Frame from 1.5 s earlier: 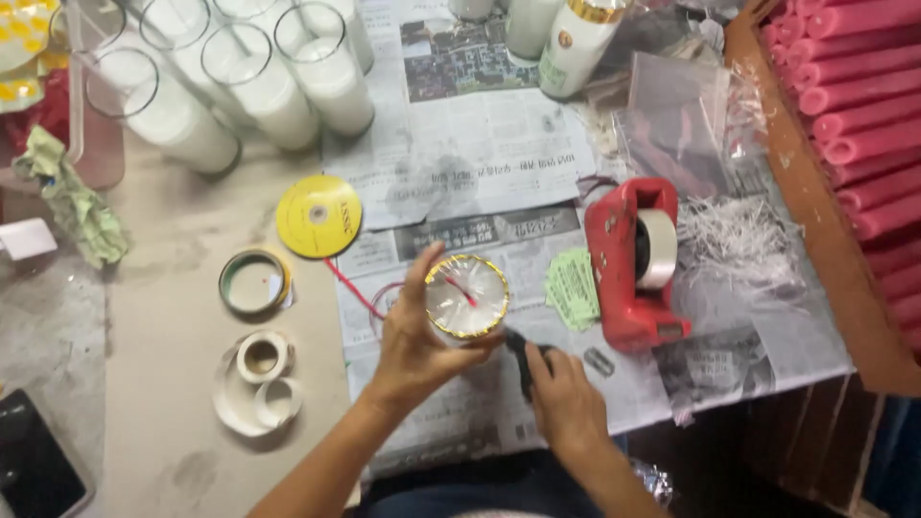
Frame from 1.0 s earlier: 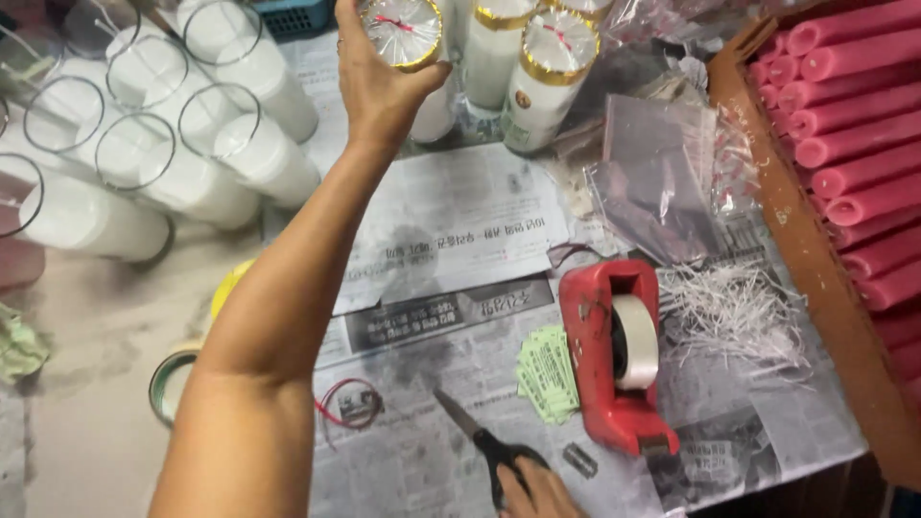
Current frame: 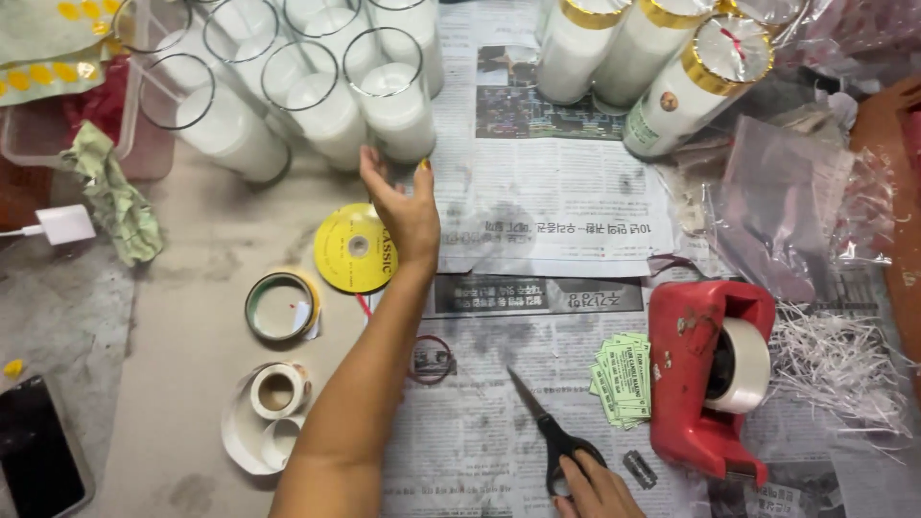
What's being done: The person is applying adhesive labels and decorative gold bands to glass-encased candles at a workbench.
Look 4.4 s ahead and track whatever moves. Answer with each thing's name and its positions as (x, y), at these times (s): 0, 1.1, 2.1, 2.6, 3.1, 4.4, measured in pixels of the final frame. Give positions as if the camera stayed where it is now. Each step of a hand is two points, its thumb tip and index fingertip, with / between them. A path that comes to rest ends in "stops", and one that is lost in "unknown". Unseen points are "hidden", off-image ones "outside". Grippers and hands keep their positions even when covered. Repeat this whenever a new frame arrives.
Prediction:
white candle in clear glass: (391, 98) (474, 402) (518, 464) (518, 464) (518, 464) outside
black-handled scissors: (554, 435) outside outside outside outside outside
left hand: (420, 168)/(364, 148) (484, 457)/(482, 350) (533, 496)/(528, 474) (544, 480)/(533, 485) outside outside/(510, 453)
right hand: (564, 492)/(564, 458) (583, 517)/(589, 484) outside outside outside outside/(550, 463)

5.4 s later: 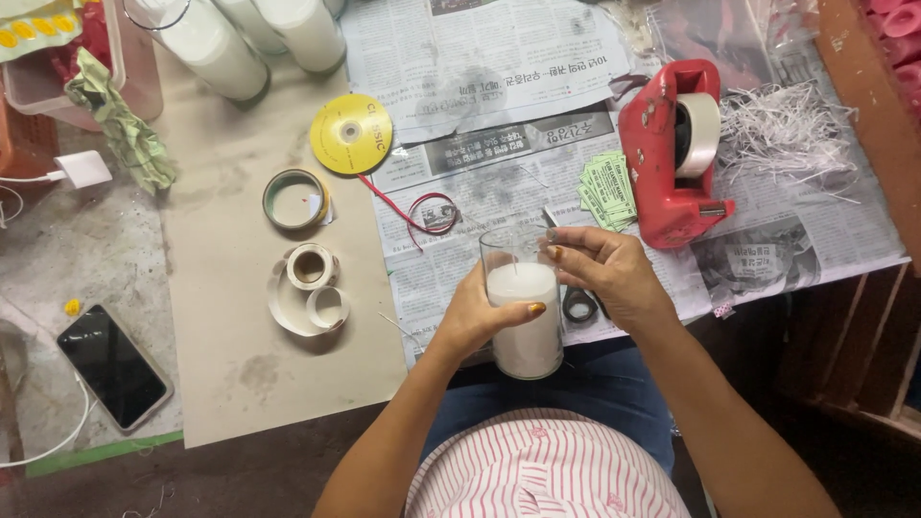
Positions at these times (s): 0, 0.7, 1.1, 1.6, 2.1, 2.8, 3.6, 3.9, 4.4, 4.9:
white candle in clear glass: (522, 304) (519, 303) (519, 304) (519, 305) (518, 300) (495, 229) (507, 232) stops
left hand: (542, 314)/(515, 263) (545, 314)/(512, 264) (543, 314)/(511, 265) (545, 313)/(511, 265) (543, 310)/(507, 258) (527, 268)/(477, 194) (467, 287)/(457, 238) (458, 288)/(448, 248) (445, 300)/(440, 272) (444, 303)/(443, 280)
right hand: (549, 251)/(548, 232) (541, 254)/(544, 234) (543, 256)/(543, 234) (542, 258)/(542, 236) (540, 252)/(541, 231) (583, 266)/(574, 271) (610, 283)/(609, 277) (612, 226)/(617, 211) (597, 219)/(619, 215) (612, 210)/(619, 213)

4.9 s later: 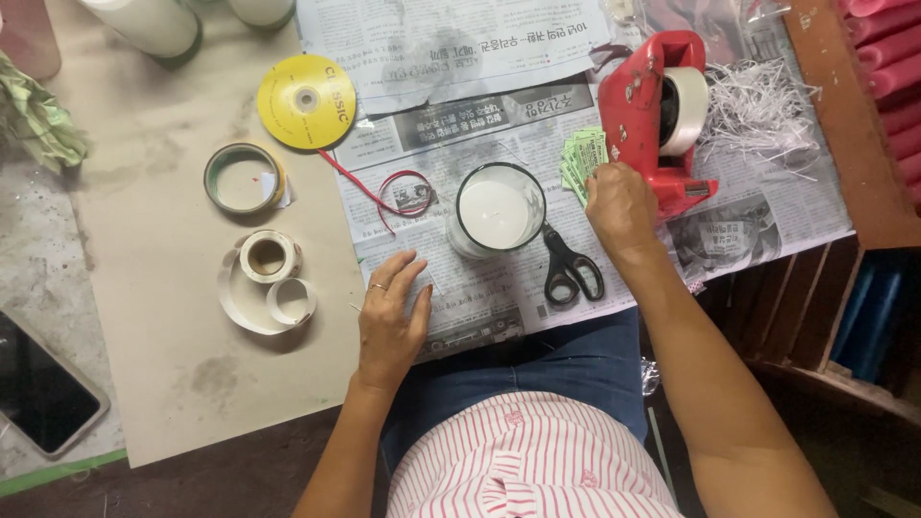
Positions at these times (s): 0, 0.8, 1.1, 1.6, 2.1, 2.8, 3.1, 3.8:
white candle in clear glass: (498, 211) (498, 211) (498, 211) (498, 211) (507, 203) (520, 212) (513, 217) (497, 231)
green printed label: hidden (577, 280) (576, 290) (605, 290) (619, 282) (556, 253) (554, 257) (602, 237)
left hand: (427, 286)/(425, 262) (549, 286)/(555, 286) (553, 299)/(545, 298) (508, 259)/(433, 209) (515, 232)/(519, 191) (484, 227)/(513, 183) (473, 225)/(513, 192) (451, 231)/(528, 229)
right hand: (591, 184)/(597, 187) (596, 271)/(584, 273) (605, 260)/(594, 248) (620, 284)/(614, 277) (629, 270)/(625, 265) (571, 243)/(574, 246) (567, 243)/(570, 248) (616, 230)/(618, 235)

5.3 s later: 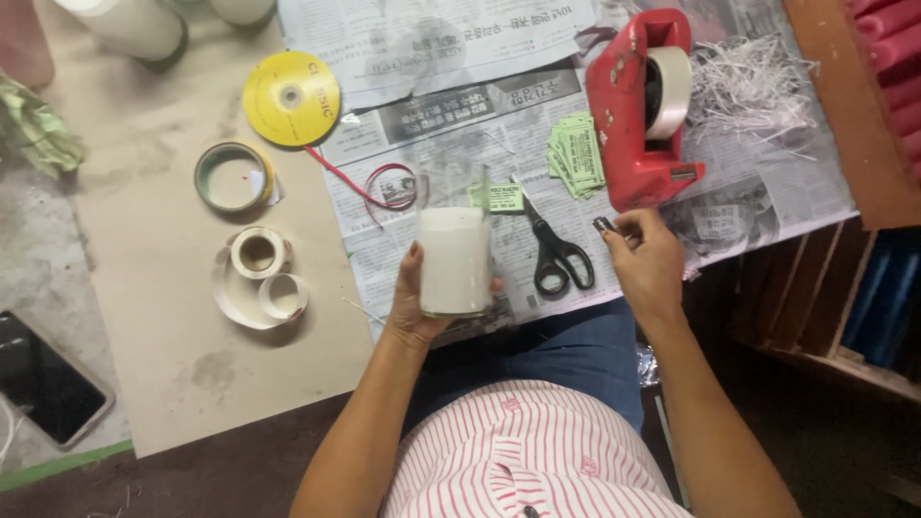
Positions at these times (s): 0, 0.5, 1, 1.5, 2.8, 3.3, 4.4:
white candle in clear glass: (455, 242) (497, 257) (496, 249) (481, 226) (439, 234) (481, 218) (495, 215)
green printed label: (498, 197) (498, 197) (498, 197) hidden (495, 180) (492, 258) (501, 253)
razor blade: (607, 229) (509, 245) (505, 275) hidden (615, 229) stops
left hand: (418, 238)/(472, 225) (464, 246)/(505, 242) (467, 238)/(502, 238) (446, 219)/(489, 219) (400, 236)/(441, 223) (450, 213)/(469, 206) (497, 264)/(485, 203)
right hand: (607, 235)/(618, 224) (521, 246)/(513, 240) (511, 276)/(509, 275) (516, 328)/(508, 328) (514, 189)/(517, 183) (517, 267)/(518, 267) (515, 259)/(527, 270)

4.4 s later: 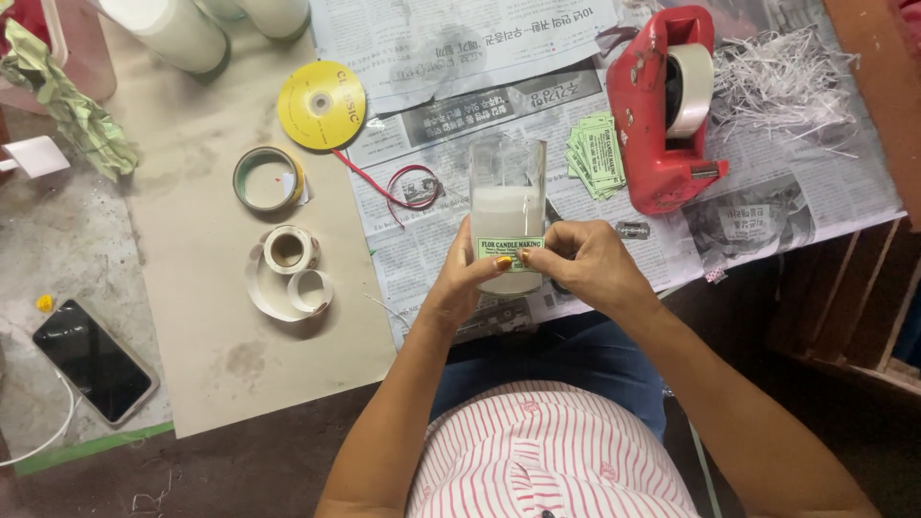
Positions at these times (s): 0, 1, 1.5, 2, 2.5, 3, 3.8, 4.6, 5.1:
white candle in clear glass: (508, 217) (493, 227) (498, 228) (518, 231) (516, 236) (513, 247) (517, 251) (502, 244) (506, 249)
green printed label: (509, 253) (491, 266) (493, 263) (517, 271) (515, 274) (500, 281) (513, 287) (502, 275) (505, 282)
piece of clear tape: hidden hidden (692, 208) (591, 271) (539, 274) (539, 284) hidden hidden hidden
left hand: (508, 264)/(499, 206) (494, 272)/(491, 220) (501, 266)/(495, 218) (522, 277)/(511, 222) (527, 284)/(505, 213) (501, 283)/(520, 238) (522, 294)/(515, 232) (499, 275)/(493, 230) (497, 281)/(501, 242)
right hand: (526, 260)/(539, 271) (700, 156)/(702, 155) (698, 196)/(698, 202) (599, 268)/(590, 281) (539, 275)/(559, 282) (542, 288)/(560, 271) (546, 236)/(557, 241) (669, 192)/(661, 185) (703, 166)/(702, 158)

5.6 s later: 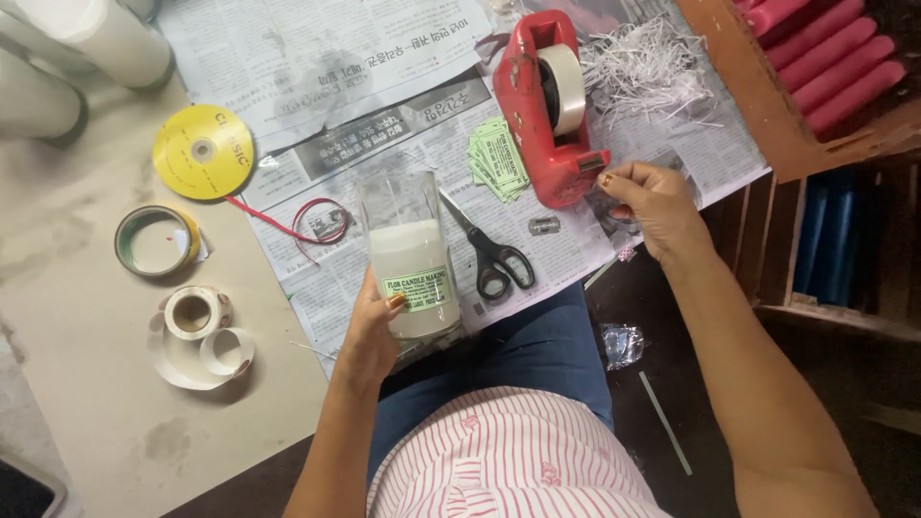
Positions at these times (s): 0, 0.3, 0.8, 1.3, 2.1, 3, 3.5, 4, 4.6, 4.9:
white candle in clear glass: (409, 258) (411, 248) (408, 245) (385, 231) (364, 259) (335, 243) (401, 217) stops
green printed label: (417, 291) (419, 280) (434, 269) (446, 239) (437, 242) (394, 252) hidden hidden hidden hidden
piece of clear tape: (599, 187) (571, 209) (533, 283) (462, 280) (434, 285) hidden hidden hidden hidden hidden
left hand: (403, 293)/(403, 249) (405, 279)/(401, 242) (417, 294)/(407, 232) (447, 278)/(375, 210) (438, 292)/(323, 231) (383, 282)/(313, 228) (362, 289)/(318, 234) (288, 342)/(286, 337) (311, 305)/(299, 280) (297, 307)/(282, 276)
right hand: (605, 182)/(603, 180) (578, 208)/(580, 208) (546, 270)/(535, 267) (472, 268)/(462, 286) (433, 266)/(445, 289) (412, 309)/(432, 299) (412, 346)/(418, 342) (357, 359)/(360, 357) (325, 305)/(316, 287) (309, 305)/(297, 288)

